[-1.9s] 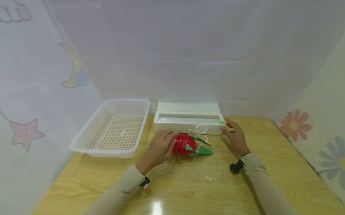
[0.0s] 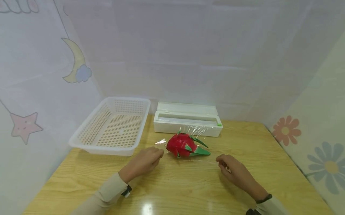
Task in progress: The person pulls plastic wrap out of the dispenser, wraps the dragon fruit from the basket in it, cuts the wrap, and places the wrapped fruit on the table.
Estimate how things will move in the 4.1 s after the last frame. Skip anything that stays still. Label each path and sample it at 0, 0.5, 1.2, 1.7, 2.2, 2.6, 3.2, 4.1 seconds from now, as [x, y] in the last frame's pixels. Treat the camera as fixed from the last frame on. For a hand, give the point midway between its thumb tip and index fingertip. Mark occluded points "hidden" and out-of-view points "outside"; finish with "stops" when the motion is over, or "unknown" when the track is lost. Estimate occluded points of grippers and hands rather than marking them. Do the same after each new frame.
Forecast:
red dragon fruit with green leaves: [183, 146] [183, 146] [183, 146] [183, 142] [185, 141] [185, 140] [187, 137] [187, 126]
clear plastic wrap sheet: [188, 154] [188, 147] [187, 143] [186, 141] [186, 140] [186, 139] [188, 136] [188, 126]
left hand: [163, 159] [167, 147] [172, 138] [174, 139] [179, 141] [180, 142] [182, 138] [182, 129]
right hand: [223, 166] [221, 154] [209, 142] [199, 148] [200, 145] [199, 145] [204, 144] [207, 132]

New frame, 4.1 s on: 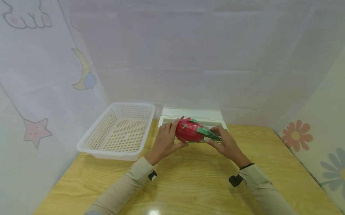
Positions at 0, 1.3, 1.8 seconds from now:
red dragon fruit with green leaves: [192, 131] [195, 111] [195, 110]
clear plastic wrap sheet: [193, 131] [196, 111] [196, 111]
left hand: [187, 133] [189, 112] [189, 111]
right hand: [212, 137] [217, 116] [219, 114]

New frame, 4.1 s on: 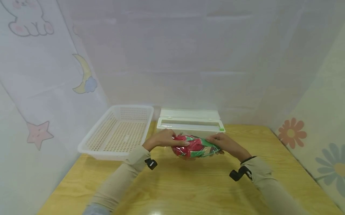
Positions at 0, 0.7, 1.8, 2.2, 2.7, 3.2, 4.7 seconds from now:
red dragon fruit with green leaves: [192, 147] [188, 144] [188, 140] stops
clear plastic wrap sheet: [193, 146] [189, 145] [189, 141] [189, 140] [192, 141] [198, 145] [198, 145]
left hand: [182, 145] [182, 142] [181, 130] [181, 126] [183, 133] [186, 124] [224, 129]
right hand: [210, 143] [206, 141] [201, 145] [201, 145] [205, 142] [216, 130] [222, 130]

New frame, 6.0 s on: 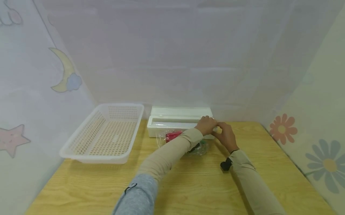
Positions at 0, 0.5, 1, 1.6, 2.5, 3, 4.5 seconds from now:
left hand: [219, 129] [218, 130] [217, 130] [210, 126] [207, 125] [207, 125] [190, 125]

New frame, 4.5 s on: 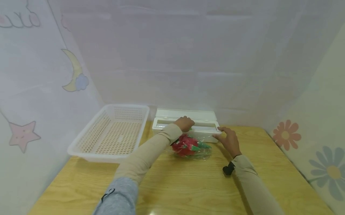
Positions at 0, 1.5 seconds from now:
left hand: [194, 127] [182, 127]

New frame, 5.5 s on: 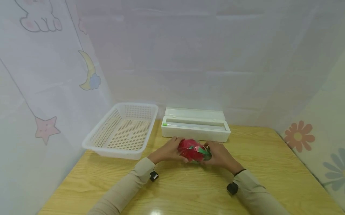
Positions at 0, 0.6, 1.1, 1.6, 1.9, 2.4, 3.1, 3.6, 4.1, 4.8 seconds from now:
left hand: [191, 151] [188, 145] [177, 142] [168, 164] [173, 156] [178, 148] [179, 143] [177, 142] [179, 148] [191, 156]
right hand: [206, 155] [209, 152] [213, 157] [213, 162] [213, 165] stops

